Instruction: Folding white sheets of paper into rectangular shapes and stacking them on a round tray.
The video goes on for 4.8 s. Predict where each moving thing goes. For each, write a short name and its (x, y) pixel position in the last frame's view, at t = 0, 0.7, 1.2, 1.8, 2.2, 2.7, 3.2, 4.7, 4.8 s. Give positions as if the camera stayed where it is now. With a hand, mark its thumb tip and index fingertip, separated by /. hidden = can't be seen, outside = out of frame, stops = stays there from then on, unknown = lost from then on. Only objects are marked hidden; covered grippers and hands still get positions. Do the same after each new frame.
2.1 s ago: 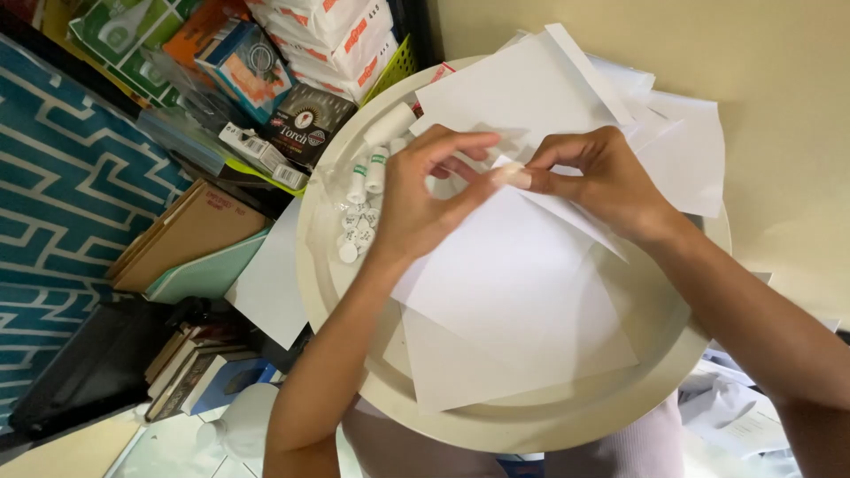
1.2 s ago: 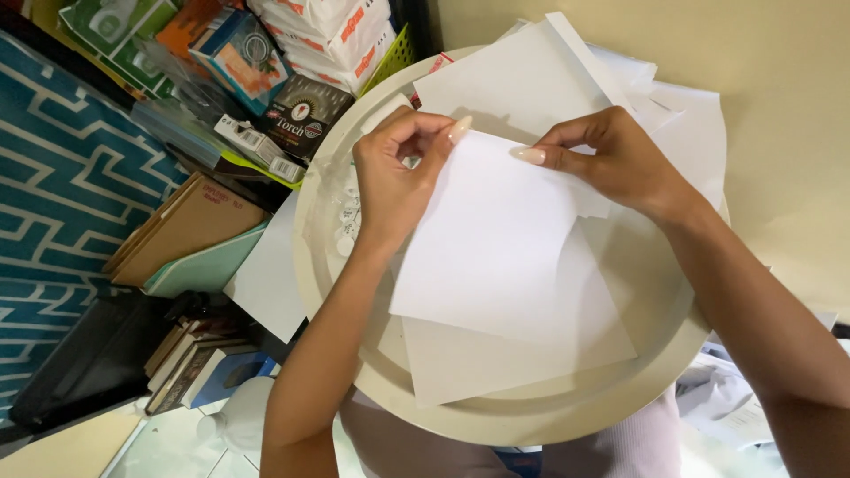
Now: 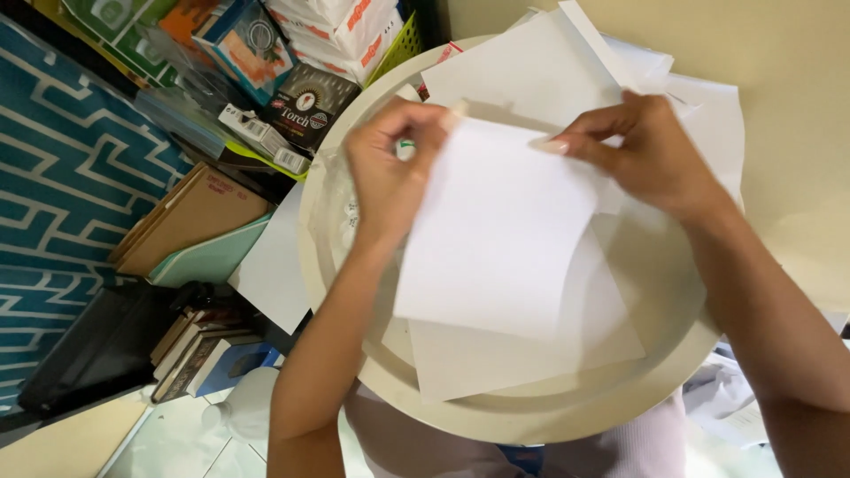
white sheet of paper: (494, 223) (482, 220) (496, 251) (454, 193) (437, 144) (459, 158) (471, 166) (498, 275) (499, 276)
left hand: (451, 119)/(452, 123) (475, 139)/(483, 135) (507, 148)/(505, 152) (399, 87)/(400, 86) (319, 68)/(328, 69) (354, 79)/(373, 86) (386, 96)/(385, 95) (497, 150)/(500, 155) (490, 149)/(496, 152)
right hand: (556, 144)/(558, 151) (563, 142)/(543, 141) (507, 170)/(506, 163) (543, 137)/(558, 133) (620, 48)/(606, 63) (570, 88)/(575, 99) (598, 112)/(592, 127) (501, 178)/(494, 173) (493, 176)/(492, 176)

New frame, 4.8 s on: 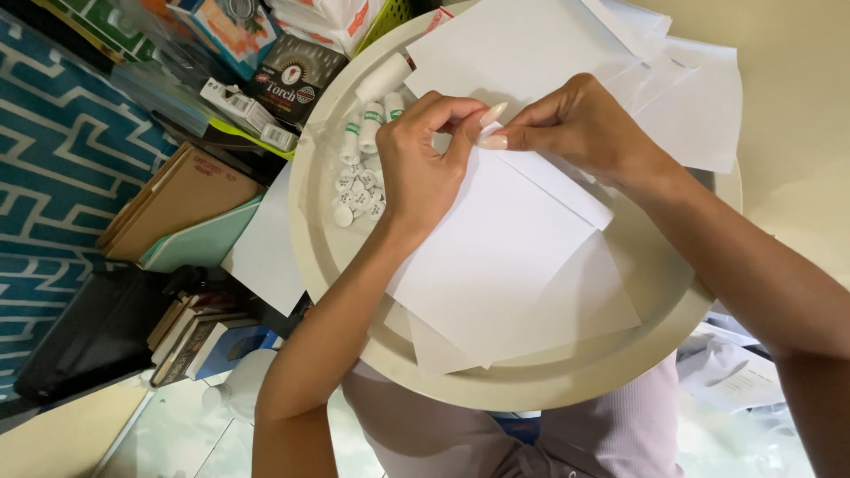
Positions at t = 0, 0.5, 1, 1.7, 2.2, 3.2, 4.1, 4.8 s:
white sheet of paper: (494, 246) (488, 249) (467, 217) (443, 146) (461, 160) (469, 164) (472, 175) (483, 232)
left hand: (483, 112)/(489, 115) (490, 114)/(491, 116) (422, 87)/(426, 86) (371, 53)/(372, 50) (384, 69)/(391, 42) (428, 80)/(426, 97) (454, 99)/(410, 131) (491, 117)/(490, 125)
right hand: (486, 142)/(486, 143) (488, 147)/(482, 138) (488, 149)/(503, 149) (591, 11)/(589, 14) (540, 80)/(536, 74) (576, 48)/(551, 84) (560, 60)/(541, 96) (494, 147)/(485, 137)

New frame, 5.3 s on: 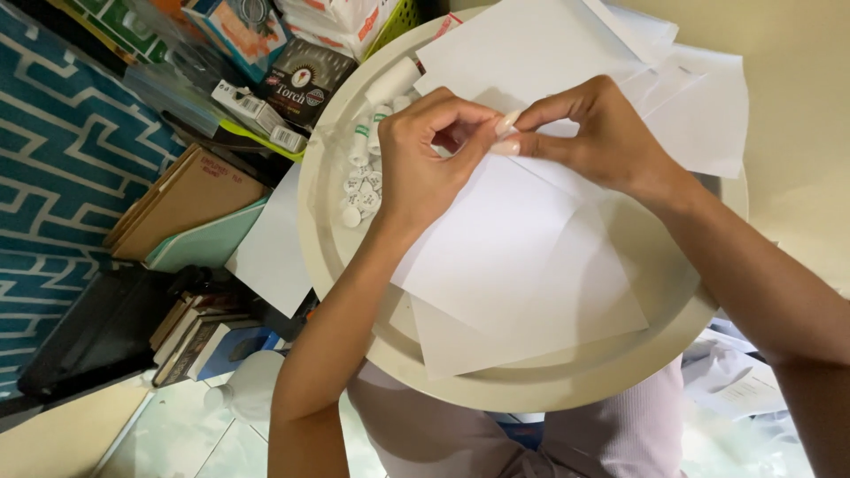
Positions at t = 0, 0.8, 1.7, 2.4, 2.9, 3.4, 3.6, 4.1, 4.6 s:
white sheet of paper: (494, 234) (497, 229) (490, 201) (449, 136) (463, 148) (555, 108) (540, 119) stops
white sheet of paper: (545, 303) (545, 303) (545, 303) (545, 303) (545, 303) (545, 303) (545, 303) (508, 291) (523, 309)
left hand: (502, 118)/(498, 131) (486, 118)/(496, 120) (473, 101)/(468, 103) (344, 55)/(346, 54) (386, 63)/(388, 62) (475, 152)/(459, 160) (500, 255)/(458, 171) (517, 266)/(479, 188) (540, 297)/(505, 214)
right hand: (501, 148)/(497, 134) (506, 142)/(511, 141) (512, 142)/(523, 139) (595, 58)/(601, 62) (566, 61)/(572, 64) (673, 18)/(661, 26) outside (670, 5)/(661, 14) (659, 43)/(644, 58)

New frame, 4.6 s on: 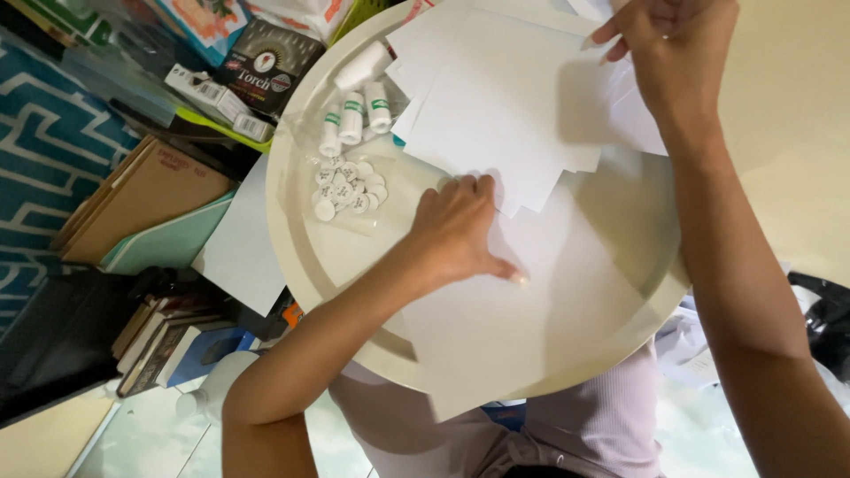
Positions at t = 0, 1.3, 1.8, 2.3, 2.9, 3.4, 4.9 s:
white sheet of paper: (507, 295) (573, 317) (562, 177) (485, 196) (487, 153) (479, 159) (438, 212)
left hand: (521, 282)/(483, 200) (572, 257)/(522, 203) (484, 154)/(420, 183) (447, 129)/(406, 170) (443, 114)/(391, 156) (445, 118)/(407, 158) (460, 128)/(462, 122)
right hand: (632, 23)/(618, 39) (688, 289)/(715, 294) (753, 148)/(741, 113) outside/(517, 36) outside/(479, 37) (509, 45)/(458, 56) (493, 105)/(488, 98)

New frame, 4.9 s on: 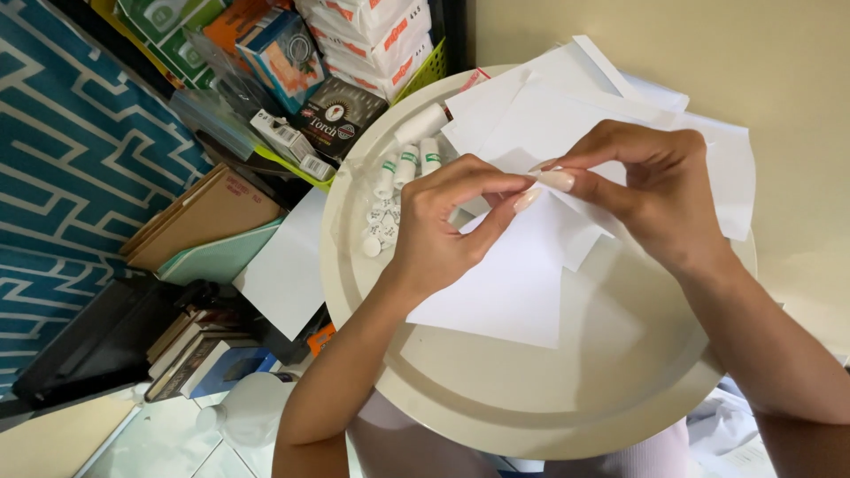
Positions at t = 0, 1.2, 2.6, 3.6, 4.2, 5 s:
white sheet of paper: (507, 266) (522, 262) (511, 225) (498, 209) (496, 217) (529, 148)
left hand: (526, 193)/(529, 188) (512, 180)/(516, 182) (464, 142)/(461, 141) (438, 141)/(438, 132) (481, 166)/(476, 143) (492, 230)/(476, 89)
right hand: (555, 175)/(552, 169) (541, 165)/(545, 164) (572, 154)/(573, 160) (570, 120)/(573, 122) (521, 173)/(521, 158) (593, 89)/(574, 112)

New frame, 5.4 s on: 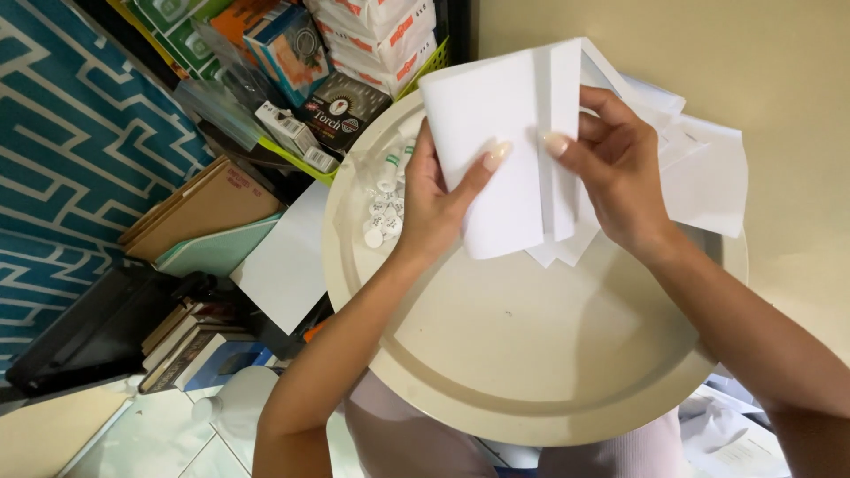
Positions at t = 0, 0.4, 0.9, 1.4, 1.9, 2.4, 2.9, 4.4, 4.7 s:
white sheet of paper: (505, 149) (491, 158) (498, 170) (501, 177) (507, 194) (501, 202) (502, 202) (532, 162) (528, 156)
left hand: (498, 161)/(472, 114) (508, 166)/(458, 110) (496, 172)/(461, 131) (497, 172)/(458, 138) (497, 176)/(407, 73) (485, 156)/(478, 126) (488, 156)/(488, 128) (488, 157)/(480, 140) (490, 158)/(485, 165)
right hand: (544, 137)/(546, 92) (546, 139)/(530, 132) (560, 153)/(538, 154) (563, 159)/(537, 153) (559, 165)/(546, 177) (536, 168)/(522, 183) (533, 164)/(523, 187) (571, 113)/(597, 169) (567, 110)/(612, 168)

